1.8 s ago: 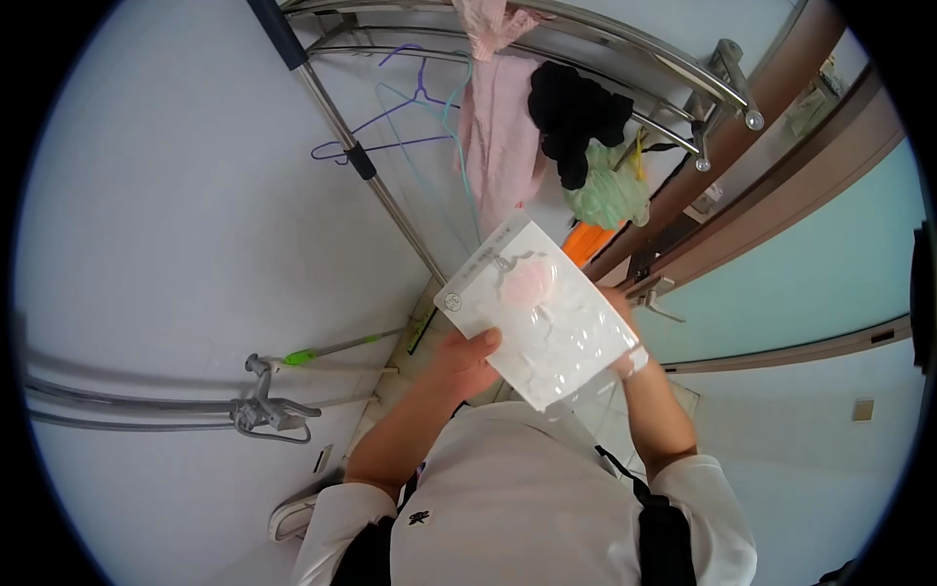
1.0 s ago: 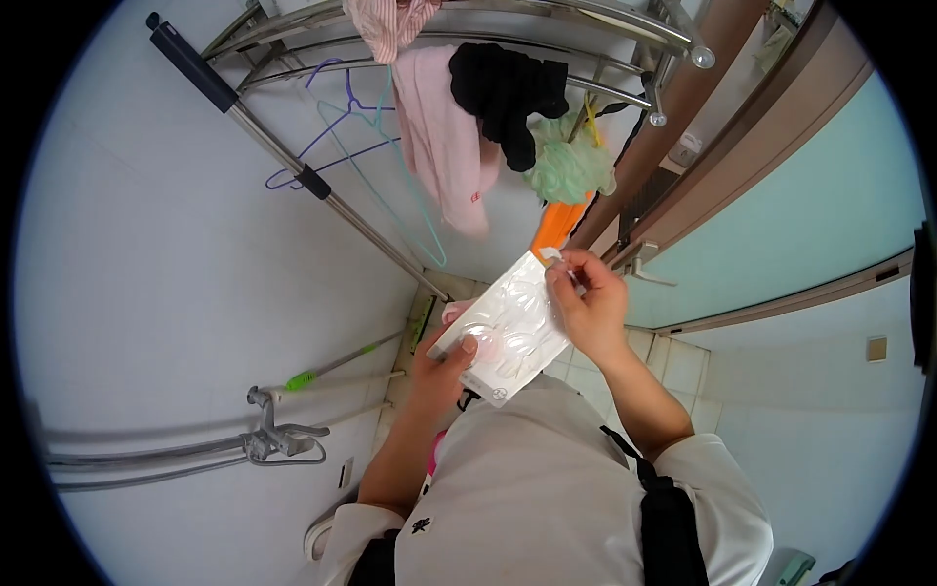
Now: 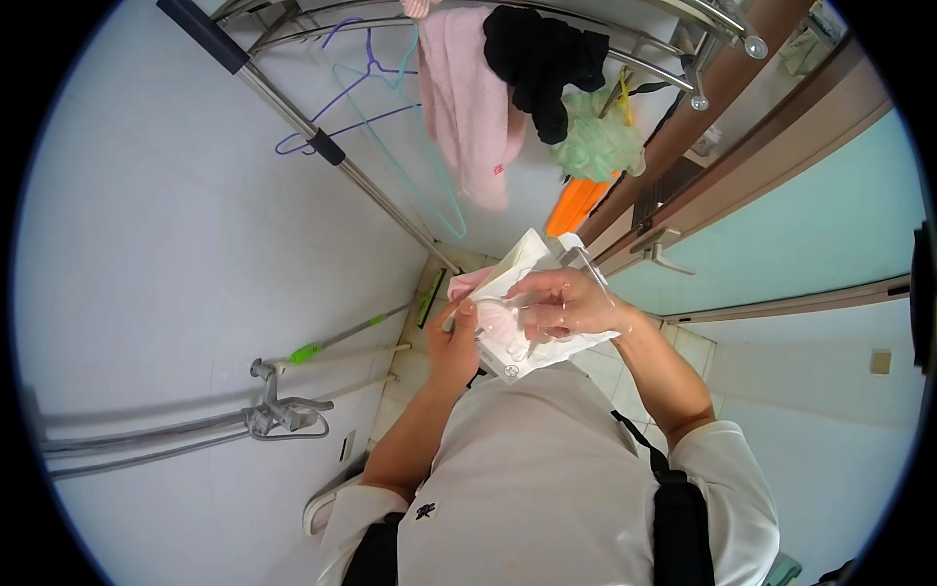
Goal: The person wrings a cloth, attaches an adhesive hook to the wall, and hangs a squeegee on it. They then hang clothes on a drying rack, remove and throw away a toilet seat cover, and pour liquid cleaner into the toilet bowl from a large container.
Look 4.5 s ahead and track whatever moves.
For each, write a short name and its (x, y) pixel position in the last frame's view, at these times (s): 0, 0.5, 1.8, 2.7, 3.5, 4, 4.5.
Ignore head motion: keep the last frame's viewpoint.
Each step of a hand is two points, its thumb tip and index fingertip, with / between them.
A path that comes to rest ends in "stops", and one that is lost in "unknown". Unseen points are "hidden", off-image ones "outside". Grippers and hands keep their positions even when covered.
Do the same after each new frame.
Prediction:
white card package in clear plastic: (530, 305) (524, 309) (506, 327) hidden hidden hidden hidden
pink umbrella-shaped adhesive hook: (498, 322) (496, 314) (585, 286) (616, 281) (451, 484) (446, 543) (461, 544)
left hand: (466, 302)/(485, 295) (476, 292)/(498, 277) (426, 324)/(438, 304) unknown
right hand: (529, 319)/(508, 303) (509, 324)/(484, 298) (572, 291)/(580, 286) (617, 285)/(611, 279) (462, 471)/(447, 486) (467, 534)/(450, 546) (474, 535)/(461, 544)

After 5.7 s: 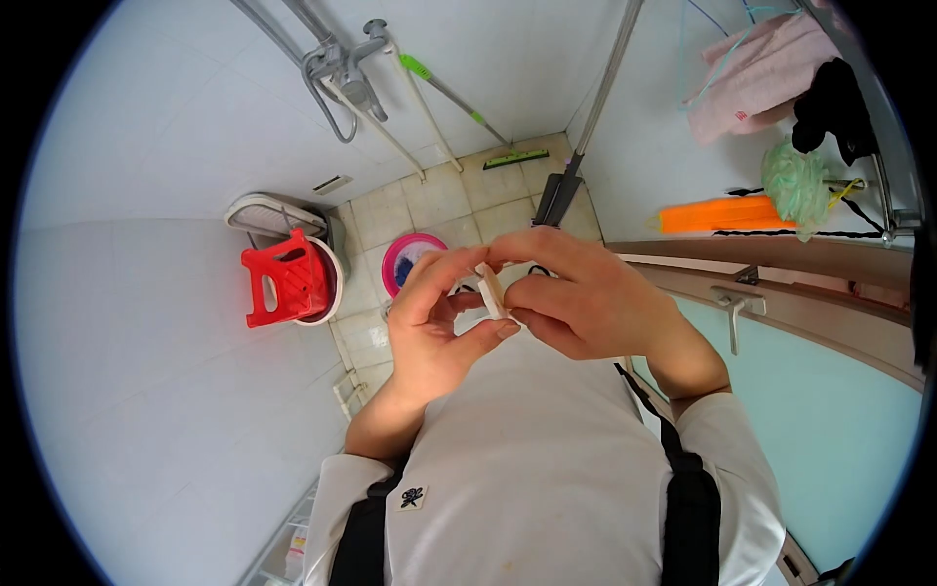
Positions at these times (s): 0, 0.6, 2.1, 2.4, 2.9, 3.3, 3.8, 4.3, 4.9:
pink umbrella-shaped adhesive hook: (490, 292) (490, 286) (322, 437) (309, 512) (293, 584) outside hidden hidden hidden
left hand: (511, 324)/(486, 250) (510, 314)/(487, 251) (316, 461)/(311, 444) (318, 534)/(317, 523) outside outside unknown
right hand: (522, 305)/(509, 294) (526, 309)/(521, 306) (325, 423)/(312, 418) (321, 519)/(310, 520) (289, 585)/(281, 585) outside unknown

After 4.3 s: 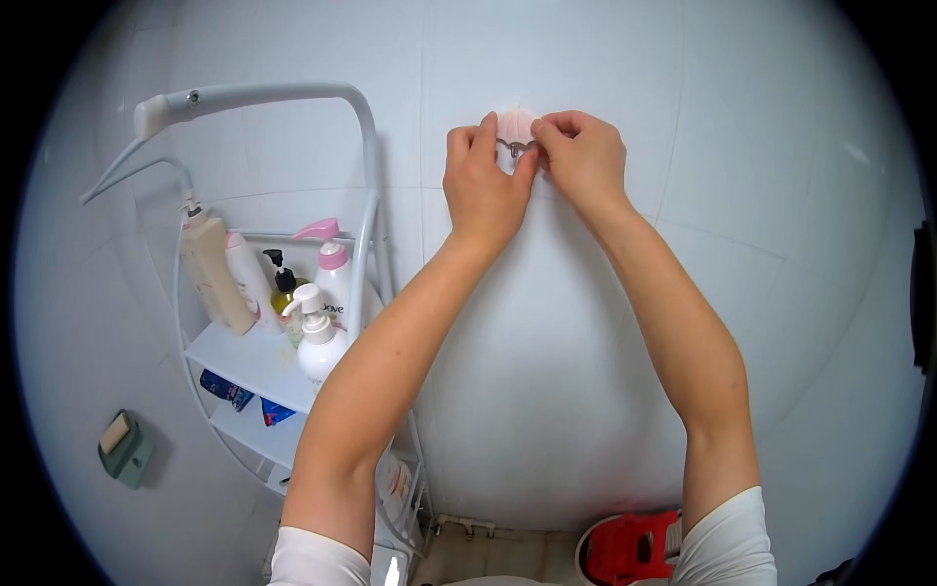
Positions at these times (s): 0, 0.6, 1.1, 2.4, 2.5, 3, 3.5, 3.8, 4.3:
left hand: (533, 156)/(493, 118) (530, 153)/(494, 115) (531, 161)/(502, 115) (523, 453)/(522, 437) (532, 470)/(531, 455) (505, 491)/(505, 482) (507, 491)/(509, 486) (505, 479)/(506, 475) (507, 546)/(512, 544)
right hand: (542, 125)/(542, 134) (542, 125)/(547, 127) (533, 124)/(553, 134) (458, 100)/(466, 47) (456, 95)/(468, 44) (520, 120)/(544, 54) (438, 93)/(455, 30) (441, 95)/(461, 47) (583, 378)/(629, 355)

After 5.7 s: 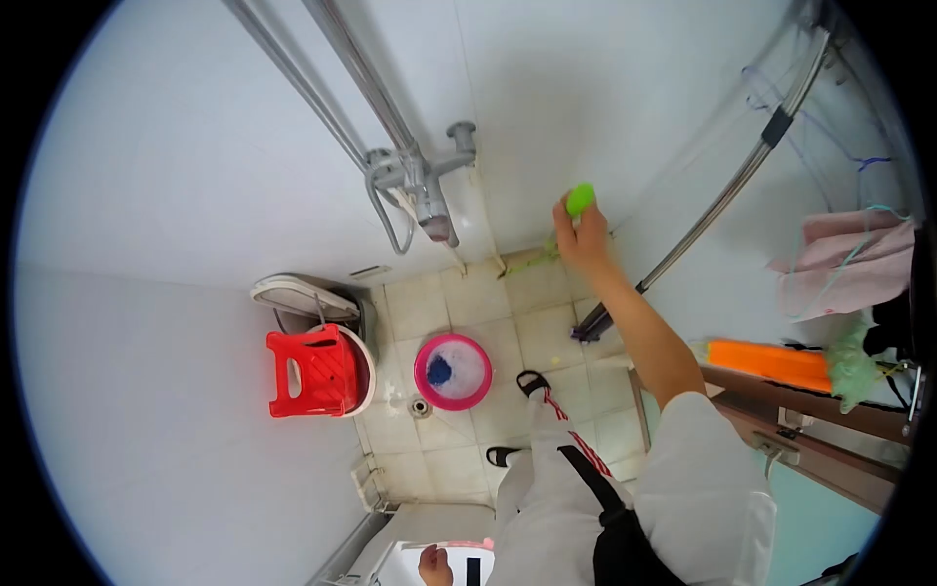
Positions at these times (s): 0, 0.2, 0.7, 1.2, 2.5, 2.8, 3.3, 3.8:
green long-handled squeegee: (565, 231) (459, 344) hidden outside outside outside outside outside
left hand: (440, 553)/(435, 549) (435, 530)/(426, 524) (316, 576)/(288, 566) outside/(262, 584) outside outside outside outside
right hand: (558, 206)/(567, 201) (467, 308)/(472, 283) unknown

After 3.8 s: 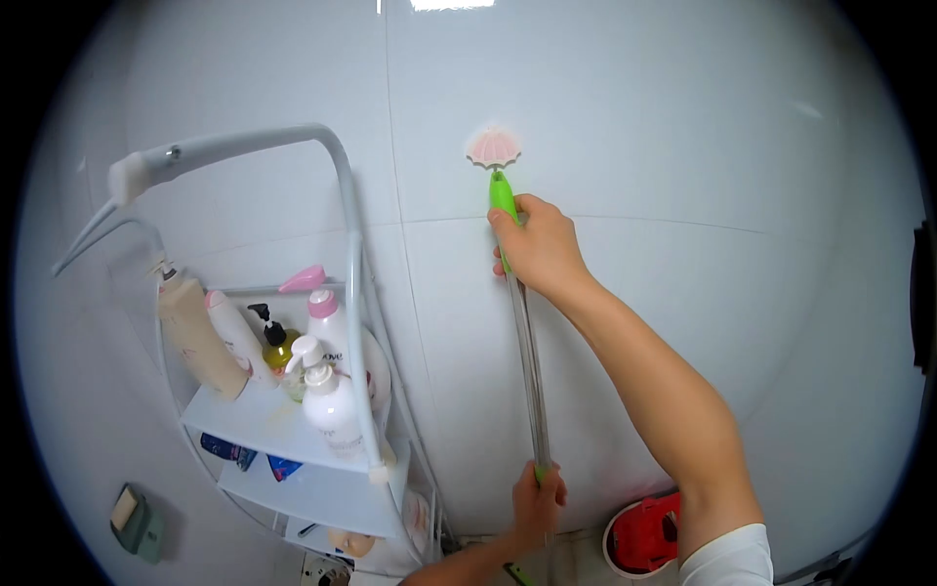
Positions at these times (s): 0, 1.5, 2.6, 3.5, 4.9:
green long-handled squeegee: (529, 366) (472, 351) (424, 404) stops
left hand: (552, 468)/(558, 469) (509, 453)/(492, 455) outside outside outside
right hand: (498, 216)/(508, 225) outside unknown

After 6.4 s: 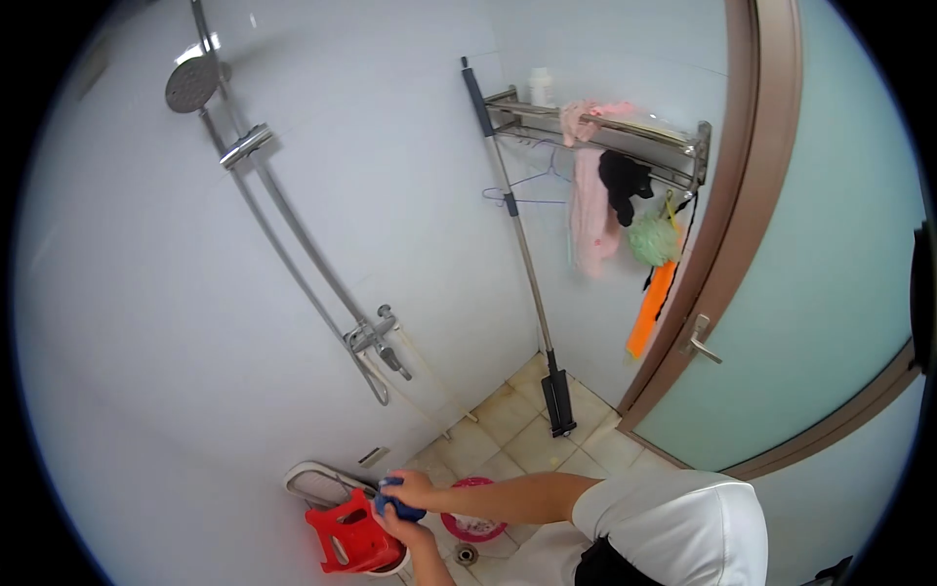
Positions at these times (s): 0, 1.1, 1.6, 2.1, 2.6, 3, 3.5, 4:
white card package in clear plastic: (651, 126) (651, 126) (621, 107) (529, 304) (505, 252) (503, 244) (500, 244) (523, 248)
blue cloth: (398, 501) (422, 509) (466, 489) hidden hidden hidden hidden hidden
bright pink cloth: (616, 110) (616, 110) (616, 110) (616, 110) (534, 102) (484, 244) (480, 242) (501, 241)
pale pink striped cloth: (580, 120) (580, 120) (580, 120) (580, 120) (517, 131) (490, 268) (486, 268) (505, 270)
small white bottle: (542, 88) (542, 88) (542, 88) (542, 88) (542, 88) (542, 88) (533, 82) (555, 107)
left hand: (384, 508)/(377, 497) (399, 504)/(411, 504) (440, 453)/(438, 455) (519, 314)/(516, 305) (491, 265)/(492, 248) (484, 251)/(489, 242) (480, 247)/(485, 240) (501, 248)/(509, 241)
right hand: (384, 489)/(385, 480) (588, 178)/(601, 140) (657, 126)/(652, 113) (581, 154)/(580, 128) (531, 125)/(531, 115) (500, 123)/(504, 108) (523, 80)/(538, 66) (543, 96)/(555, 80)

